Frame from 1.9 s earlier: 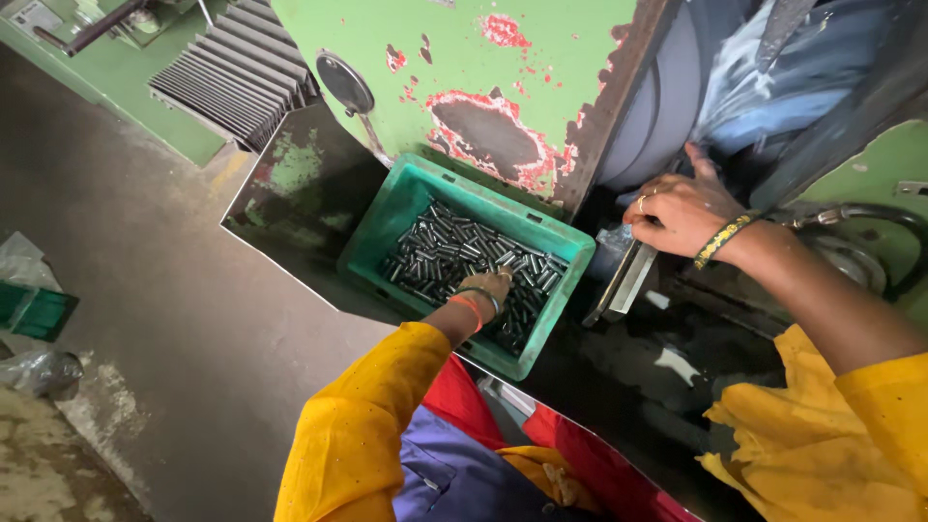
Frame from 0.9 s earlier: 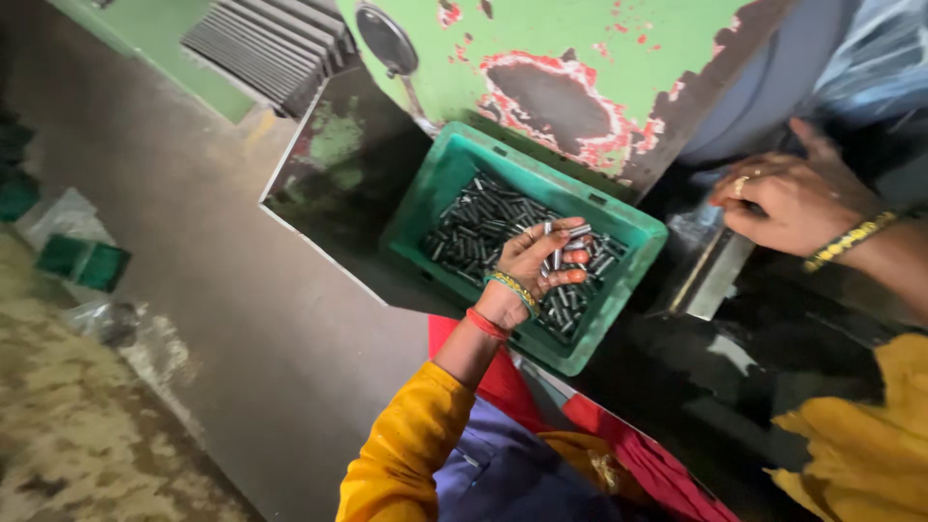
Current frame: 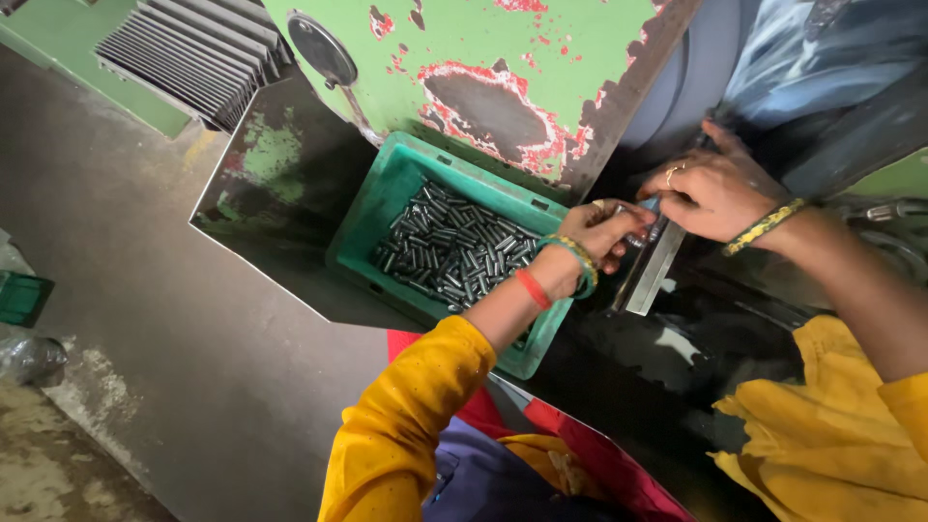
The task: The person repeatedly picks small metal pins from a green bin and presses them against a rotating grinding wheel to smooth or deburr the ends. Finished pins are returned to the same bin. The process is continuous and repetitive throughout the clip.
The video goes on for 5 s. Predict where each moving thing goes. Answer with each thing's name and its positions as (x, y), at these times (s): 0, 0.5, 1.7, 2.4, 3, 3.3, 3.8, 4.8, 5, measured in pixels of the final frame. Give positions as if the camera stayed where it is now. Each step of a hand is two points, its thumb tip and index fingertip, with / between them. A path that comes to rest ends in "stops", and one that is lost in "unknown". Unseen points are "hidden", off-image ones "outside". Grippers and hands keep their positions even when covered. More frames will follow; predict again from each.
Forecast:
handful of small metal pins: (624, 232) (598, 237) (600, 243) (614, 234) (568, 247) (594, 241) (629, 234) (629, 231) (614, 240)
left hand: (647, 221)/(645, 222) (605, 233)/(615, 224) (630, 252)/(625, 243) (608, 208)/(632, 212) (570, 258)/(575, 223) (611, 247)/(613, 229) (627, 226)/(645, 216) (621, 222)/(648, 210) (608, 236)/(623, 213)
right hand: (659, 206)/(648, 193) (660, 224)/(651, 205) (659, 225)/(649, 214) (647, 243)/(647, 216) (656, 225)/(651, 213) (656, 220)/(651, 209) (651, 236)/(648, 208) (652, 246)/(650, 212) (654, 237)/(653, 212)

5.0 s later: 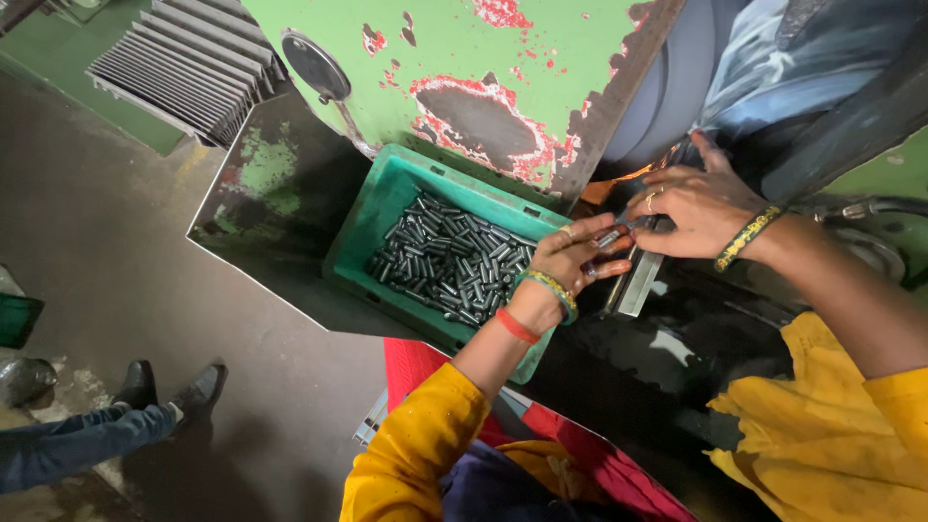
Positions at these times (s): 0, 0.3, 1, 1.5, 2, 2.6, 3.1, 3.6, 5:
handful of small metal pins: (602, 246) (621, 255) (565, 223) (614, 256) hidden hidden hidden hidden hidden
left hand: (596, 243)/(610, 220) (615, 264)/(616, 242) (557, 185)/(568, 187) (609, 251)/(615, 237) (625, 255)/(622, 240) (493, 253)/(455, 219) (480, 274)/(455, 212) (476, 256)/(468, 227) (510, 239)/(521, 219)
right hand: (641, 242)/(639, 218) (645, 227)/(638, 219) (638, 242)/(635, 221) (640, 228)/(636, 213) (642, 228)/(635, 209) (639, 230)/(635, 207) (643, 230)/(639, 213) (644, 226)/(636, 208) (645, 218)/(642, 206)

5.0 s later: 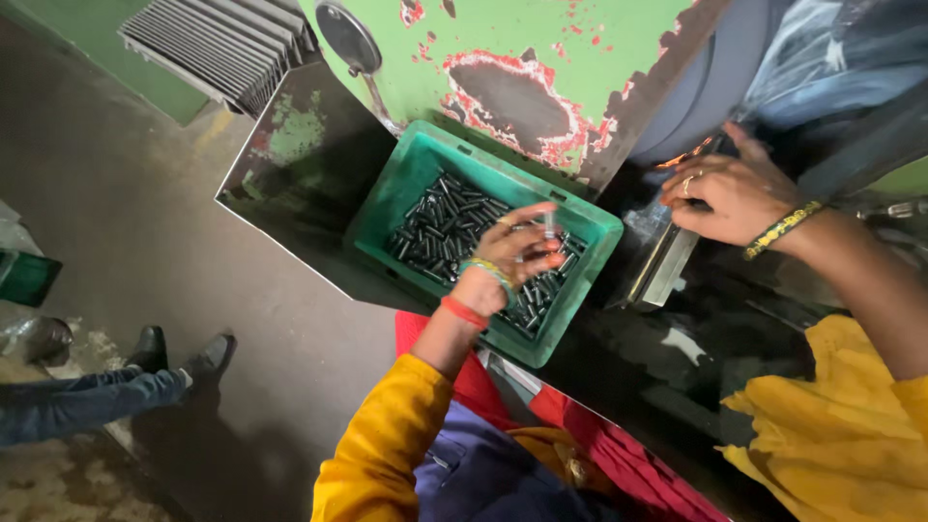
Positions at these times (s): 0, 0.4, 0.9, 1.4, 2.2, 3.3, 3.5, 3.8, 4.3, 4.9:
handful of small metal pins: (541, 232) (620, 236) (618, 238) (638, 246) (614, 239) (640, 230) (637, 241) (637, 259) hidden hidden
left hand: (537, 229)/(549, 210) (654, 250)/(649, 233) (620, 211)/(639, 208) (644, 255)/(642, 240) (610, 247)/(622, 216) (639, 237)/(657, 213) (630, 252)/(638, 226) (641, 272)/(644, 249) (644, 241)/(643, 212) (545, 286)/(532, 245)
right hand: (675, 216)/(672, 204) (680, 215)/(675, 202) (671, 239)/(671, 206) (680, 221)/(674, 204) (670, 240)/(665, 208) (673, 242)/(669, 212) (674, 235)/(669, 214) (676, 227)/(671, 211) (671, 239)/(669, 207) (672, 234)/(669, 208)

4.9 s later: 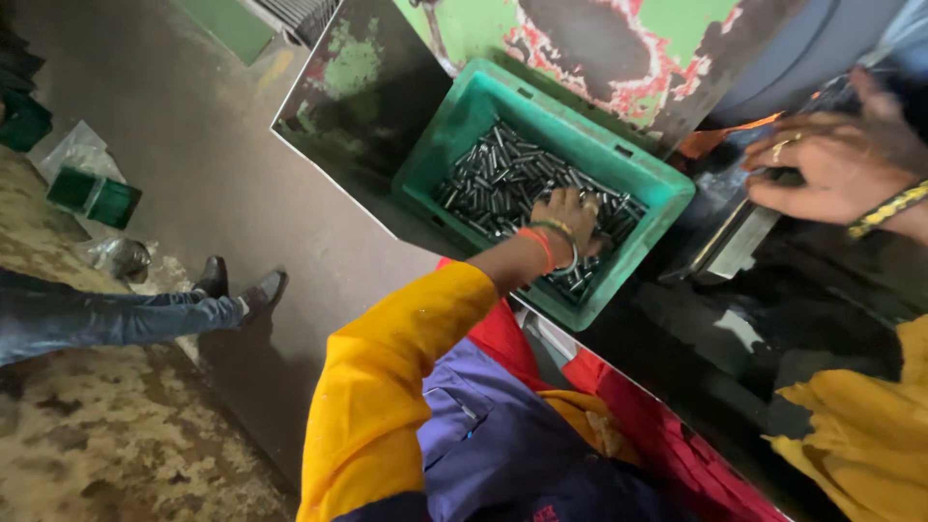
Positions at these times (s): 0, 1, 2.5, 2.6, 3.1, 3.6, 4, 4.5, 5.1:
handful of small metal pins: hidden hidden (685, 196) (695, 191) (696, 190) (665, 203) (662, 208) (709, 209) (709, 203)
left hand: (599, 241)/(590, 196) (602, 211)/(608, 193) (691, 190)/(703, 179) (704, 187)/(714, 174) (742, 190)/(729, 202) (666, 188)/(687, 177) (661, 188)/(689, 189) (710, 193)/(719, 199) (718, 185)/(729, 186)
right hand: (757, 195)/(758, 165) (761, 186)/(760, 168) (763, 175)/(762, 165) (763, 175)/(763, 165) (765, 170)/(757, 156) (756, 189)/(754, 171) (761, 178)/(757, 165) (764, 174)/(756, 164) (737, 200)/(748, 163)

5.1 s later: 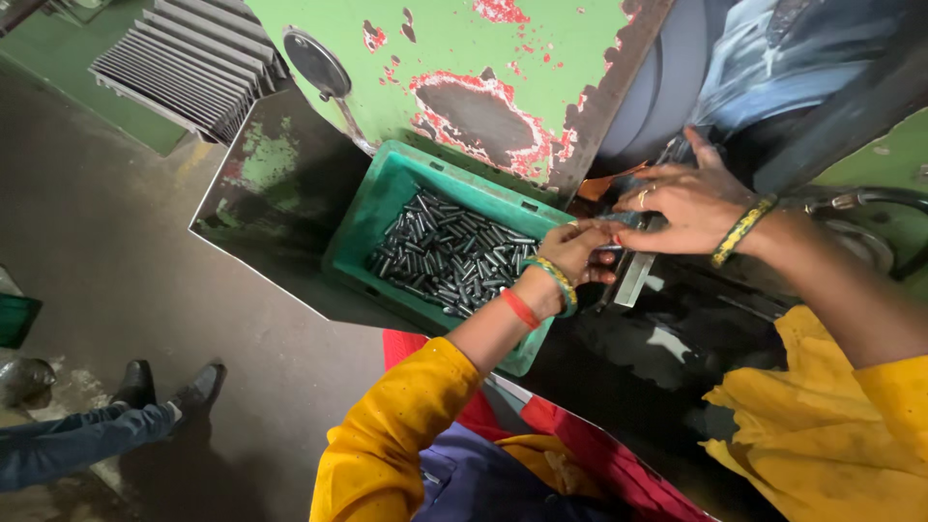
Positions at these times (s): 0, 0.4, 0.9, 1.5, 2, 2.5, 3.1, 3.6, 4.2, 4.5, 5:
handful of small metal pins: (608, 244) (601, 252) (602, 237) (575, 247) (592, 255) (612, 235) (602, 248) (610, 243) hidden hidden hidden
left hand: (610, 228)/(620, 227) (610, 256)/(612, 248) (602, 230)/(623, 232) (579, 245)/(591, 221) (598, 250)/(604, 236) (609, 241)/(620, 211) (605, 254)/(609, 238) (607, 247)/(621, 234) (612, 271)/(615, 253) (621, 264)/(621, 251) (640, 251)/(640, 235)
right hand: (627, 239)/(630, 207) (636, 235)/(633, 217) (629, 237)/(626, 208) (639, 230)/(636, 210) (643, 219)/(635, 211) (637, 244)/(635, 214) (641, 220)/(635, 210) (631, 241)/(620, 212) (621, 271)/(609, 230) (639, 260)/(627, 227) (791, 152)/(750, 132)

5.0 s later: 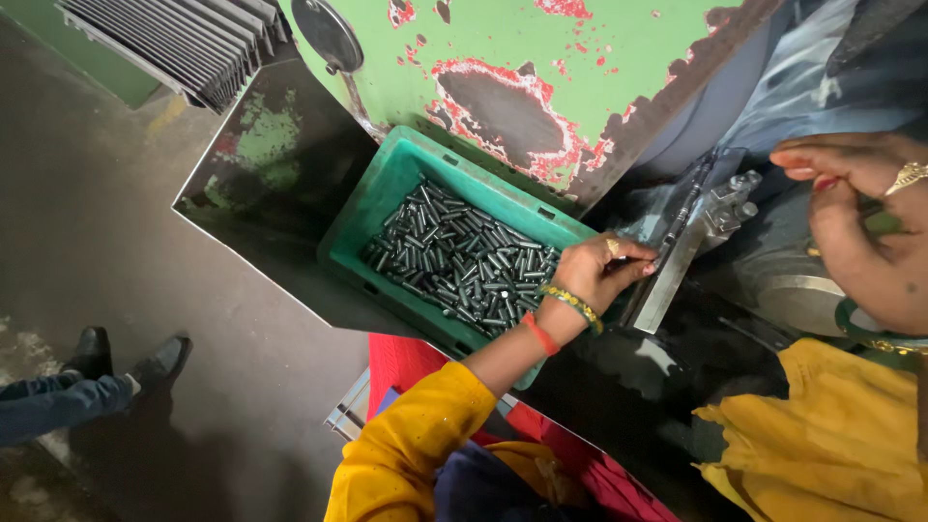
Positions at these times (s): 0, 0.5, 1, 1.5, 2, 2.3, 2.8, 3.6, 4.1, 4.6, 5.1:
handful of small metal pins: hidden hidden hidden hidden hidden hidden hidden hidden hidden (477, 248) (526, 268)
left hand: (654, 268)/(654, 251) (609, 274)/(619, 241) (635, 288)/(640, 267) (611, 245)/(618, 219) (503, 221)/(476, 205) (499, 318)/(481, 239) (483, 268)/(483, 252) (487, 254)/(488, 243) (495, 250)/(494, 244) (472, 234)/(477, 226) (525, 256)/(543, 244)
right hand: (840, 189)/(798, 163) (649, 261)/(636, 232) (664, 237)/(658, 233) (642, 270)/(639, 242) (659, 240)/(638, 229) (653, 240)/(638, 234) (655, 241)/(640, 237) (650, 239)/(638, 237) (662, 235)/(648, 233) stops

